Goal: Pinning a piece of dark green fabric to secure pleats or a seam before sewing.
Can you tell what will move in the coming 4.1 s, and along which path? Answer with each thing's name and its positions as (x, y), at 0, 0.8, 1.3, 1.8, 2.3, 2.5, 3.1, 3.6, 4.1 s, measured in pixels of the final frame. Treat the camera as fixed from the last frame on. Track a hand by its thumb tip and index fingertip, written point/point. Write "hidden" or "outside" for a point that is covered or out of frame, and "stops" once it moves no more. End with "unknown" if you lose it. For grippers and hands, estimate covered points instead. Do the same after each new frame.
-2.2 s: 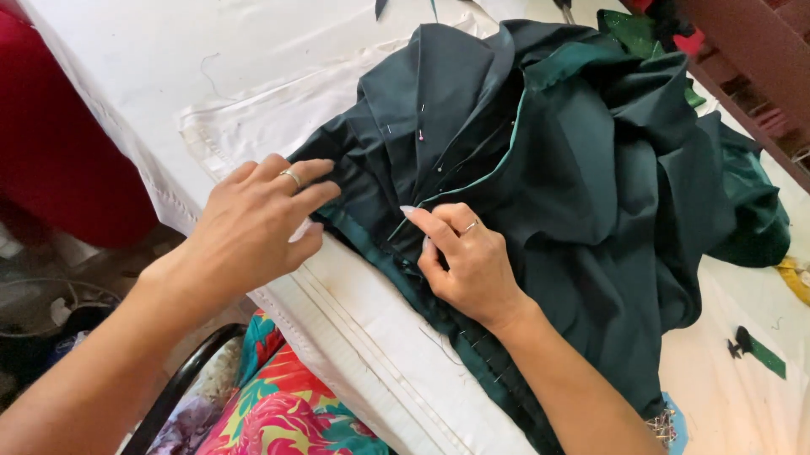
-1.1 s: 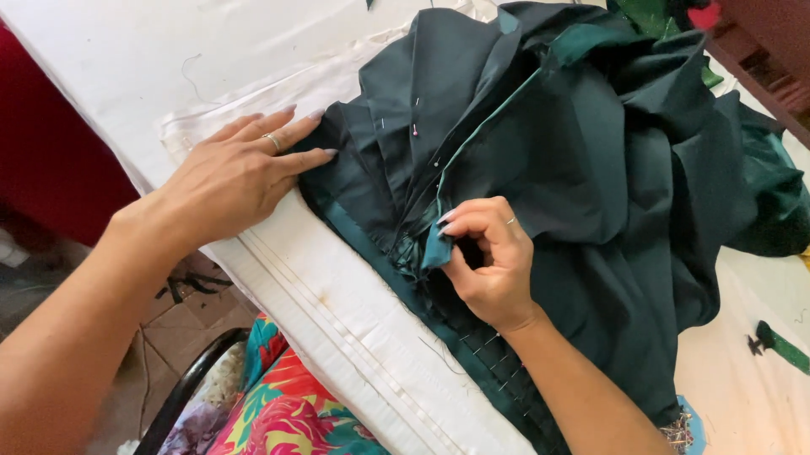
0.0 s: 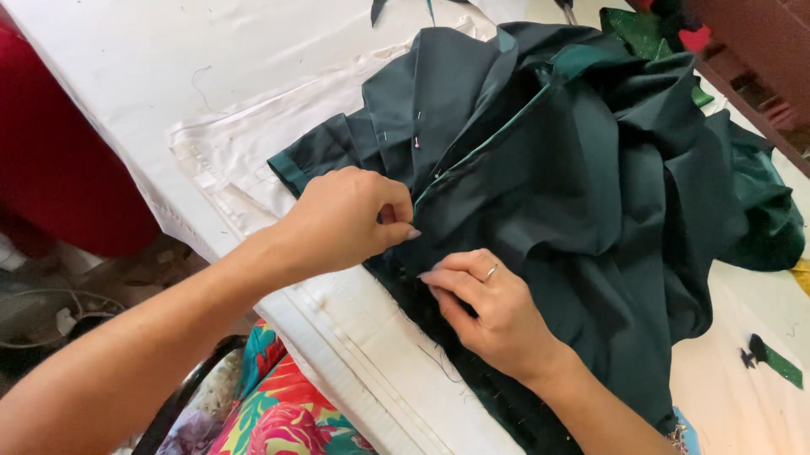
dark green satin garment: (551, 217) (553, 221) (560, 224) (563, 232) (561, 232) (561, 232) (564, 228) (560, 231) (563, 235)
left hand: (406, 227)/(406, 230) (387, 229)/(400, 231) (418, 303)/(423, 264) (423, 389)/(447, 285) (430, 365)/(466, 264) (425, 359)/(466, 260) (382, 319)/(405, 198) (392, 234)/(378, 244) (391, 228)/(390, 240)
right hand: (432, 288)/(426, 279) (426, 287)/(409, 273) (495, 301)/(479, 288) (502, 361)/(483, 333) (491, 338)/(490, 287) (486, 341)/(490, 284) (484, 330)/(465, 309) (451, 304)/(426, 286) (458, 284)/(428, 273)

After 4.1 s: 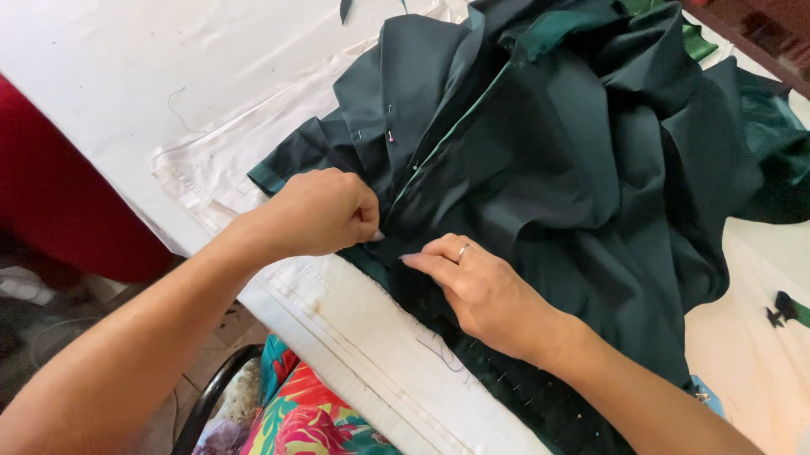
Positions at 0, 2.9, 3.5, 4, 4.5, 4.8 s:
dark green satin garment: (544, 212) hidden hidden hidden (520, 211) (555, 227)
sewing pin: hidden hidden hidden hidden (755, 426) (696, 384)
right hand: (441, 273)/(412, 266) (724, 417)/(716, 410) (747, 429)/(735, 416) (733, 435)/(723, 423) (757, 427)/(772, 438) (709, 392)/(719, 398)

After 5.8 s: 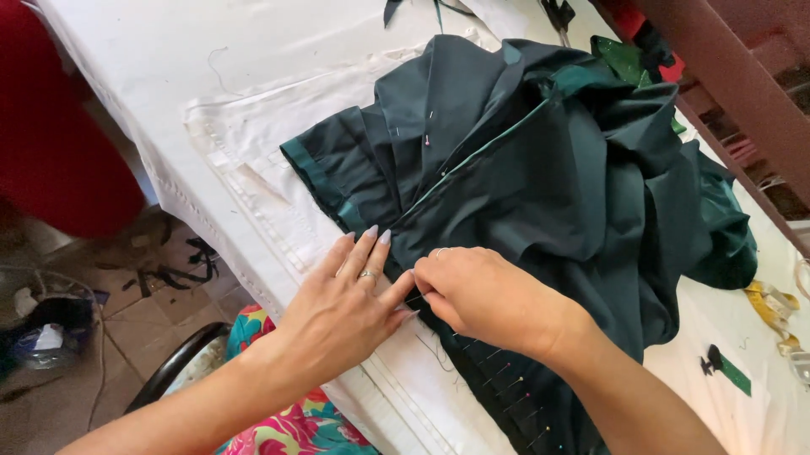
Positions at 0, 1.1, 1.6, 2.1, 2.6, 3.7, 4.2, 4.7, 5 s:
sewing pin: (413, 298) (404, 228) (402, 222) (400, 219) (400, 215) (410, 194) (380, 207) (392, 200) (427, 185)
left hand: (415, 311)/(406, 270) (337, 232)/(339, 217) (343, 216)/(334, 220) (363, 196)/(344, 207) (378, 190)/(369, 198) (378, 211)/(402, 205) (365, 201)/(395, 209) (361, 197)/(397, 202) (359, 196)/(397, 197)
right hand: (427, 292)/(437, 297) (420, 256)/(402, 242) (400, 255)/(396, 241) (378, 260)/(393, 238) (385, 241)/(391, 235) (428, 221)/(411, 193) (396, 238)/(395, 226) (405, 227)/(409, 222) (436, 218)/(440, 215)

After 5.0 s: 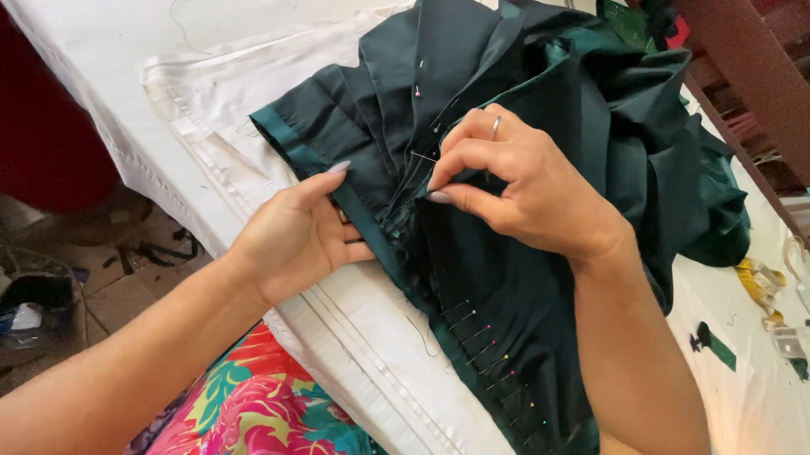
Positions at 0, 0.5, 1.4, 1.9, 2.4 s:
sewing pin: (424, 157) (381, 161) (412, 142) (419, 244) (405, 227)
left hand: (348, 168)/(389, 170) (349, 175)/(380, 171) (370, 209)/(319, 209) (369, 206)/(327, 202) (367, 205)/(339, 208)
right hand: (434, 194)/(438, 191) (400, 196)/(399, 189) (416, 192)/(420, 174) (440, 301)/(415, 266) (435, 303)/(400, 253)

